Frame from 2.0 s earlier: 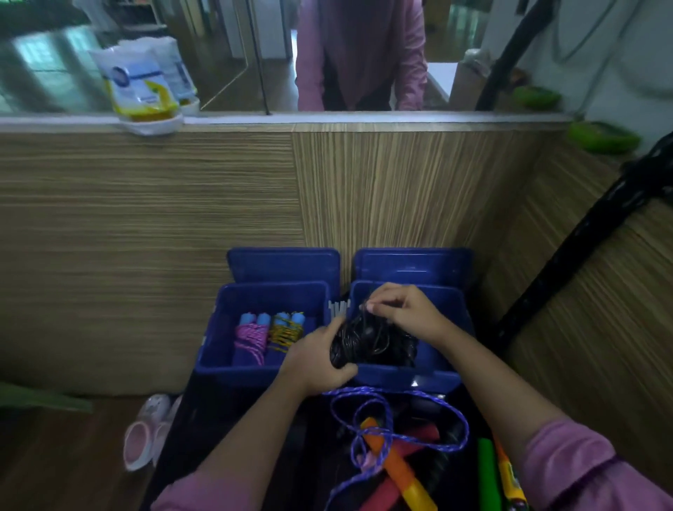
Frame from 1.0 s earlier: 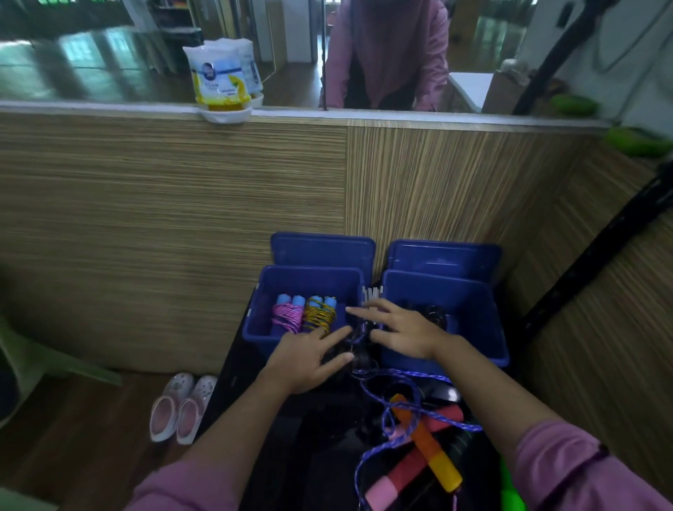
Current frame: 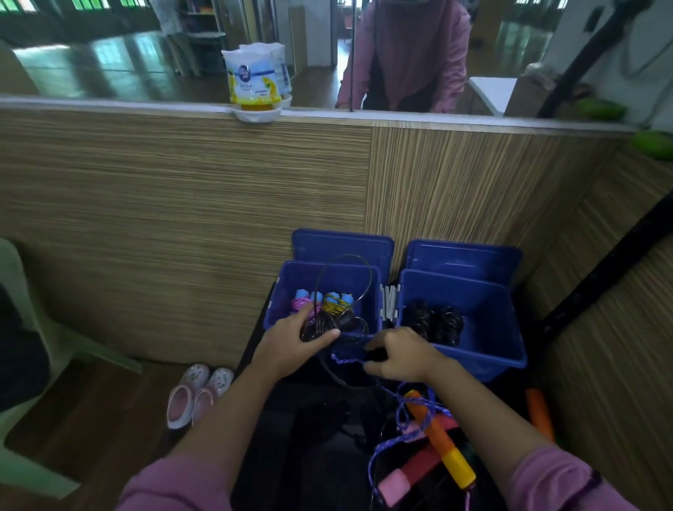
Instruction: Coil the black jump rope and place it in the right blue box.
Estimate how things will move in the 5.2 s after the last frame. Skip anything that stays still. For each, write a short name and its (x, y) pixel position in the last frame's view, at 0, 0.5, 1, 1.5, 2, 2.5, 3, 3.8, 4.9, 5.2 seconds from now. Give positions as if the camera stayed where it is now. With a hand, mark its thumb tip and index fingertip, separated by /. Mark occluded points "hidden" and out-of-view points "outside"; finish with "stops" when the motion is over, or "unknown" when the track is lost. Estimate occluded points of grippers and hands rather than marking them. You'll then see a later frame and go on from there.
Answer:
black jump rope: (332, 327) (331, 342) (308, 324) (318, 352) (305, 336) (304, 315) (309, 301) (289, 282) (263, 288) (264, 293)
left hand: (338, 329)/(316, 298) (335, 356)/(316, 300) (301, 324)/(291, 301) (305, 345)/(314, 309) (305, 344)/(301, 314) (299, 325)/(297, 301) (302, 303)/(301, 296) (278, 278)/(281, 293) (263, 290)/(245, 296) (265, 298)/(245, 300)
right hand: (361, 364)/(367, 349) (366, 302)/(360, 314) (370, 318)/(382, 328) (335, 321)/(338, 318) (353, 305)/(348, 321) (358, 342)/(336, 297) (305, 345)/(305, 310) (295, 341)/(295, 340) (311, 356)/(327, 372) (342, 380)/(333, 381)

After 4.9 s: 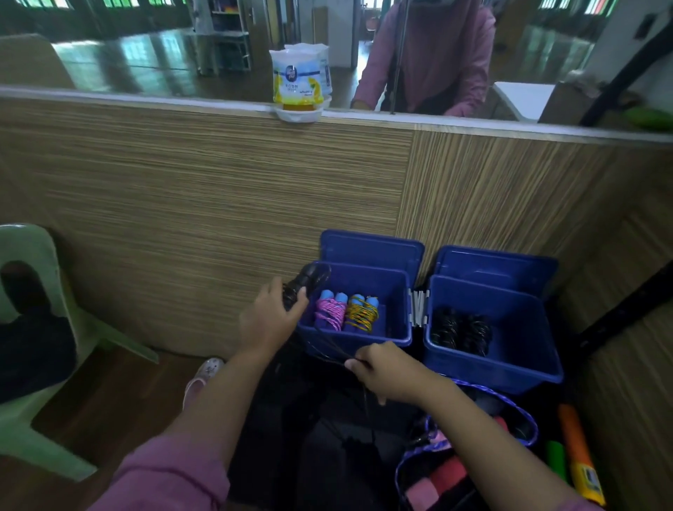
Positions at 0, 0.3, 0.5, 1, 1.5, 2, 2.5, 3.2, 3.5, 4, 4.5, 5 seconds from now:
black jump rope: (300, 288) (300, 293) (311, 306) (361, 381) (346, 304) (322, 284) (287, 293) (316, 306) (359, 315) (365, 307) (314, 284) (380, 381)
left hand: (298, 289)/(280, 295) (300, 298)/(279, 298) (315, 307)/(298, 294) (362, 384)/(376, 333) (347, 309)/(348, 304) (329, 284)/(321, 297) (295, 291)/(286, 307) (322, 311)/(310, 320) (366, 323)/(353, 326) (373, 313)/(362, 312) (317, 287)/(298, 294) (370, 377)/(377, 357)
right hand: (348, 359)/(363, 376) (378, 385)/(369, 385) (355, 354)/(366, 361) (373, 331)/(379, 340) (358, 322)/(364, 329) (362, 341)/(353, 324) (374, 349)/(398, 368) (442, 343)/(456, 365) (412, 349)/(446, 305) (377, 344)/(376, 355) (352, 378)/(358, 396) (390, 330)/(393, 336)

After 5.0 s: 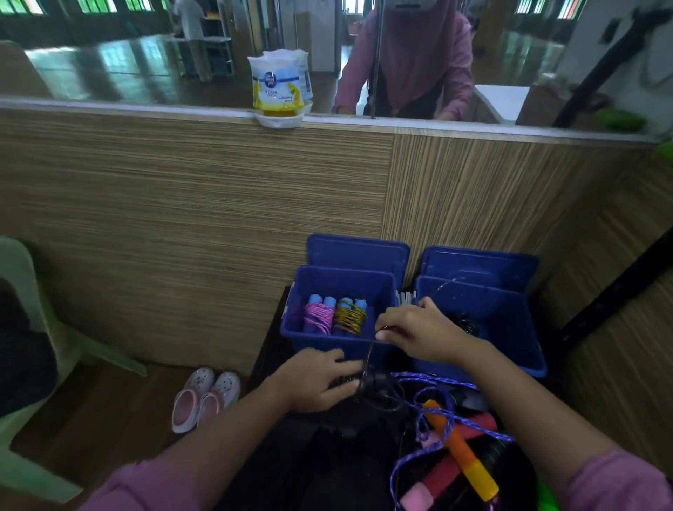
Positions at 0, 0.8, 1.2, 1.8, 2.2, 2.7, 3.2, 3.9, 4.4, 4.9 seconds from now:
black jump rope: (368, 384) (321, 296) (325, 298) (297, 293) (335, 338) (367, 378) (348, 322) (343, 333) (346, 330) (362, 348)
left hand: (359, 380)/(366, 360) (322, 295)/(317, 288) (322, 301)/(316, 292) (304, 296)/(292, 296) (339, 341)/(327, 321) (376, 399)/(367, 347) (350, 331)/(342, 303) (338, 328)/(337, 320) (348, 336)/(338, 306) (365, 361)/(362, 323)
right hand: (377, 332)/(380, 338) (364, 322)/(374, 316) (367, 326)/(366, 331) (364, 396)/(359, 404) (351, 378)/(361, 391) (371, 325)/(376, 336) (382, 345)/(380, 331) (363, 359)/(360, 363) (374, 347)/(371, 335) (384, 323)/(394, 328)

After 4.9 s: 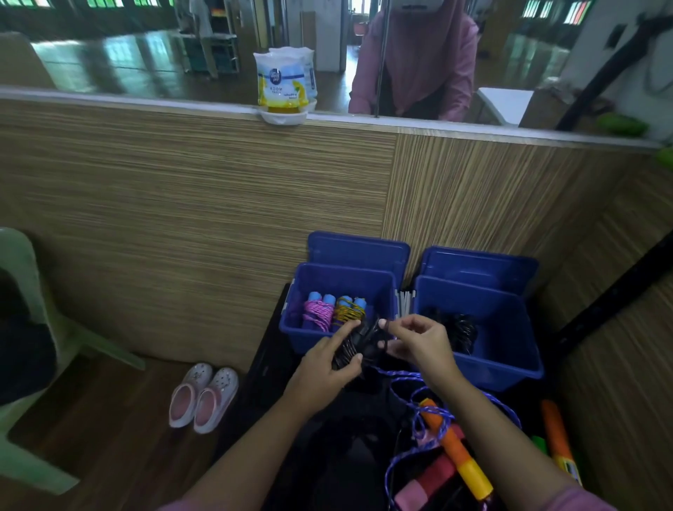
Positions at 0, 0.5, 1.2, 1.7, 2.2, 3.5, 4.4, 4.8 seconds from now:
black jump rope: (360, 345) (364, 365) (342, 326) (328, 327) (317, 332) (339, 325) (322, 323) (356, 348)
left hand: (362, 358)/(360, 320) (368, 376)/(369, 336) (340, 314)/(334, 312) (338, 310)/(318, 314) (323, 318)/(303, 321) (341, 345)/(328, 307) (322, 340)/(318, 322) (354, 367)/(357, 338)
right hand: (383, 321)/(392, 326) (371, 340)/(366, 330) (350, 362)/(346, 350) (351, 397)/(349, 342) (348, 374)/(352, 371) (367, 339)/(376, 344) (372, 356)/(386, 360) (367, 343)/(378, 341)

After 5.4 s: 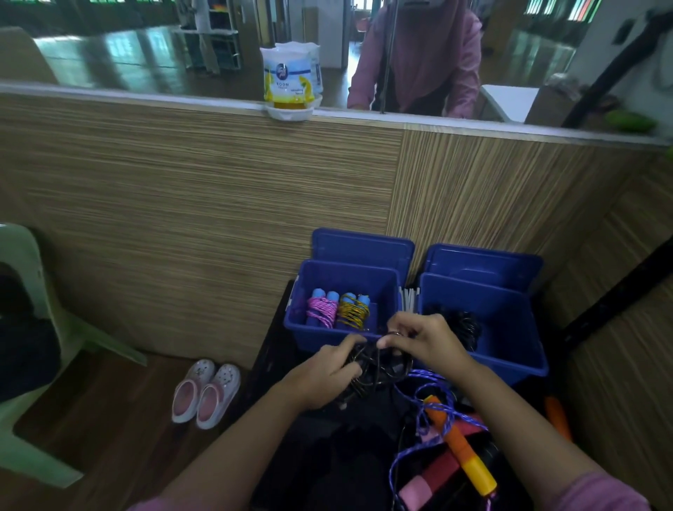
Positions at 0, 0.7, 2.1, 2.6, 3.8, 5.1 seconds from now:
black jump rope: (373, 367) (360, 342) (360, 352) (364, 352) (374, 349) (375, 347)
left hand: (358, 364)/(369, 344) (360, 333)/(358, 333) (354, 345)/(357, 346) (352, 342)/(341, 361) (360, 353)/(343, 302) (366, 344)/(367, 332)
right hand: (377, 343)/(392, 339) (380, 328)/(381, 317) (394, 328)/(389, 337) (389, 330)/(380, 335) (382, 323)/(380, 338) (382, 334)/(379, 333)

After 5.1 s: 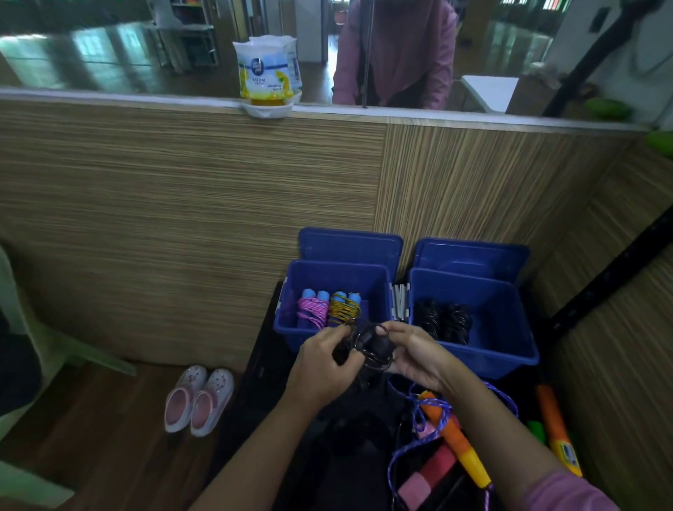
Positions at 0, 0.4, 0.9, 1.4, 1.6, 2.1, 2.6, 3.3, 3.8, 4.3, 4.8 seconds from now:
black jump rope: (367, 348) (372, 338) (371, 348) (371, 335) (370, 330) (372, 331) (390, 340) (390, 336) (457, 324) (503, 316) (489, 315)
left hand: (358, 346)/(358, 333) (354, 341)/(361, 324) (367, 351)/(369, 323) (350, 330)/(356, 320) (341, 325)/(352, 313) (353, 315)/(361, 313) (386, 300)/(390, 316) (384, 308)/(385, 308) (423, 299)/(425, 300) (435, 309)/(428, 287) (432, 313)/(424, 294)
right hand: (374, 334)/(371, 333) (373, 318)/(365, 328) (375, 328)/(373, 332) (361, 330)/(344, 333) (364, 334)/(353, 333) (364, 322)/(359, 318) (392, 319)/(385, 313) (390, 317)/(385, 314) (459, 322)/(461, 313) (498, 300)/(509, 298) (477, 311)/(508, 302)

